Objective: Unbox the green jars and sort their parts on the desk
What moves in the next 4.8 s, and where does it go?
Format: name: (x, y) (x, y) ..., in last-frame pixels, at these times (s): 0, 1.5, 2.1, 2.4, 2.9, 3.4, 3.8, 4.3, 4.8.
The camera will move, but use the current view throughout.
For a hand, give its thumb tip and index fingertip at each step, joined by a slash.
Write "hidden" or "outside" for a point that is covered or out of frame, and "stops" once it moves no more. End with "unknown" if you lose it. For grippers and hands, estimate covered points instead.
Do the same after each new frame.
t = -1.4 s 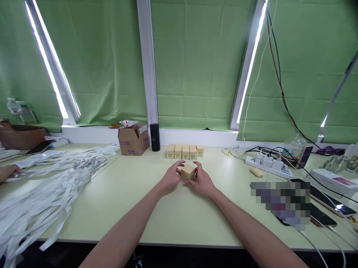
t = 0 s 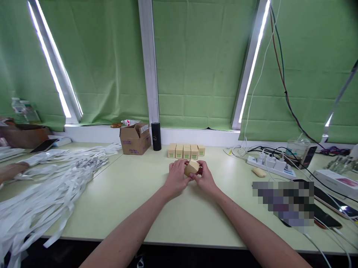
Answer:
left hand: (191, 177)/(190, 164) (190, 174)/(193, 163) (191, 176)/(194, 166) (191, 176)/(195, 167) (191, 176)/(194, 166) (189, 175)/(191, 163) (189, 175)/(194, 160) (186, 173)/(190, 157) (189, 172)/(195, 159)
right hand: (190, 174)/(195, 165) (197, 170)/(198, 158) (197, 173)/(197, 158) (198, 175)/(197, 158) (198, 174)/(198, 159) (204, 162)/(207, 154) (209, 164)/(204, 156) (199, 168)/(196, 166) (197, 165)/(198, 169)

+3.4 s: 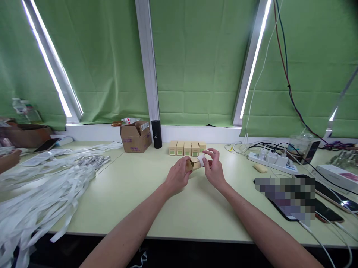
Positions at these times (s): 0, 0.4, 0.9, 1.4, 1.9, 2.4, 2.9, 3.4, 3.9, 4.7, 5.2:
small tan carton with green label: (194, 164) (195, 164) (192, 161) (194, 162) (188, 156) (184, 154) (185, 159) (191, 160) (195, 156) stops
green jar lid: hidden (192, 165) (191, 163) (196, 163) (208, 158) (202, 168) stops
clear jar body: hidden hidden hidden hidden (203, 160) (201, 171) stops
left hand: (190, 171)/(191, 160) (190, 172)/(194, 157) (187, 169)/(190, 154) (190, 168)/(196, 155) (184, 164)/(183, 148) (179, 156)/(181, 151) (181, 157)/(185, 155) (184, 157)/(190, 156) (191, 163)/(190, 153) (192, 166)/(189, 156) (190, 170)/(189, 156)
right hand: (204, 158)/(207, 150) (210, 161)/(205, 153) (200, 164)/(196, 162) (198, 161)/(199, 166) (210, 152)/(211, 156) (204, 163)/(204, 166) (196, 163)/(195, 160) (194, 165)/(192, 159) (199, 159)/(198, 156) (196, 162)/(198, 157) (200, 159)/(198, 157)

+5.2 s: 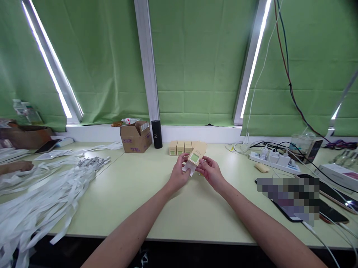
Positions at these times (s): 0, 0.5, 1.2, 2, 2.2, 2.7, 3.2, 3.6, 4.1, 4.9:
small tan carton with green label: (196, 156) (197, 157) (196, 158) (190, 156) (191, 158) (170, 153) (162, 163) stops
green jar lid: (202, 169) (202, 169) (202, 169) (202, 169) (202, 169) (202, 169) (202, 169) (202, 169) (203, 168) (195, 163)
clear jar body: (202, 173) (202, 173) (202, 173) (202, 173) (202, 173) (202, 173) (202, 173) (202, 173) (202, 172) (194, 168)
left hand: (191, 170)/(190, 156) (187, 163)/(191, 158) (188, 161)/(189, 157) (181, 159)/(182, 159) (179, 160)/(183, 161) (167, 155)/(164, 156) (159, 162)/(155, 161) (158, 159)/(154, 162) (174, 158)/(173, 153) (193, 165)/(194, 161)
right hand: (200, 159)/(199, 157) (201, 158)/(196, 157) (199, 160)/(197, 156) (198, 163)/(201, 158) (197, 167)/(198, 163) (198, 165)/(198, 163) (203, 161)/(203, 160) (212, 159)/(210, 158) (204, 176)/(204, 165) (194, 170)/(193, 161)

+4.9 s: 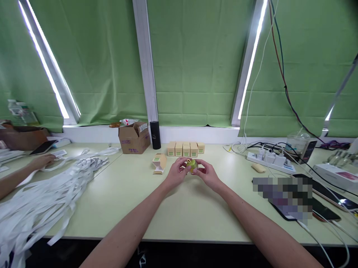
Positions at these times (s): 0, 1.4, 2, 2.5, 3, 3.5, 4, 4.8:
green jar lid: (192, 164) (189, 165) (181, 160) (182, 161) (182, 161) (183, 161) (187, 166) (193, 167)
clear jar body: (192, 168) (193, 168) (198, 163) (211, 158) (217, 165) stops
white inner jar cup: hidden hidden (185, 161) (186, 163) (186, 163) (187, 163) (190, 168) (190, 168)
left hand: (192, 166)/(193, 162) (187, 162)/(186, 166) (180, 156)/(179, 161) (182, 157)/(179, 163) (182, 158)/(180, 163) (183, 158)/(180, 163) (187, 164)/(184, 168) (191, 174)/(192, 160)
right hand: (193, 170)/(191, 162) (191, 170)/(191, 162) (196, 166)/(197, 158) (211, 163)/(211, 153) (221, 169)/(216, 160) (214, 161)/(211, 151) (194, 172)/(188, 163) (196, 163)/(194, 166)

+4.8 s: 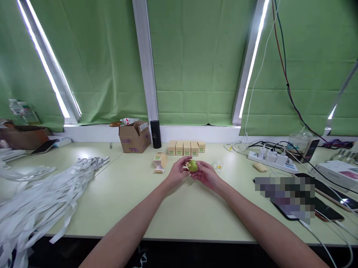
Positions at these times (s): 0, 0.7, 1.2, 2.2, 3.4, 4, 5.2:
left hand: (192, 173)/(192, 159) (190, 160)/(185, 168) (192, 165)/(192, 159) (191, 164)/(196, 164) (193, 172)/(195, 158) (191, 169)/(189, 164) (192, 165)/(193, 160)
right hand: (196, 162)/(194, 165) (192, 174)/(191, 163) (195, 168)/(193, 162) (196, 168)/(190, 162) (195, 168)/(192, 160) (190, 167)/(194, 161) (194, 168)/(191, 160)

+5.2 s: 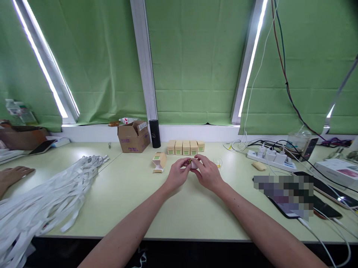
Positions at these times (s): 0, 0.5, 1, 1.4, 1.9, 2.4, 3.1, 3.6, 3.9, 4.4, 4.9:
green jar lid: (192, 162) (191, 163) (190, 162) (190, 163) (189, 165) (189, 161) (184, 159) (184, 159) (185, 160) (185, 160) (186, 157)
white inner jar cup: (194, 165) (193, 164) (192, 163) (193, 164) (194, 165) (200, 158) (207, 155) (207, 156) (206, 164) (206, 165) (204, 166)
left hand: (191, 164)/(193, 159) (190, 165)/(193, 161) (188, 165)/(194, 160) (190, 164)/(196, 161) (194, 170)/(194, 161) (192, 165)/(190, 158) (187, 163)/(183, 153) stops
right hand: (193, 167)/(190, 159) (195, 167)/(189, 160) (195, 166)/(190, 159) (195, 166)/(191, 160) (194, 166)/(191, 161) (201, 158)/(200, 155) (206, 154)/(206, 151) (208, 158)/(208, 149) (210, 166)/(202, 159) (211, 168)/(203, 159) (200, 168)/(195, 160)

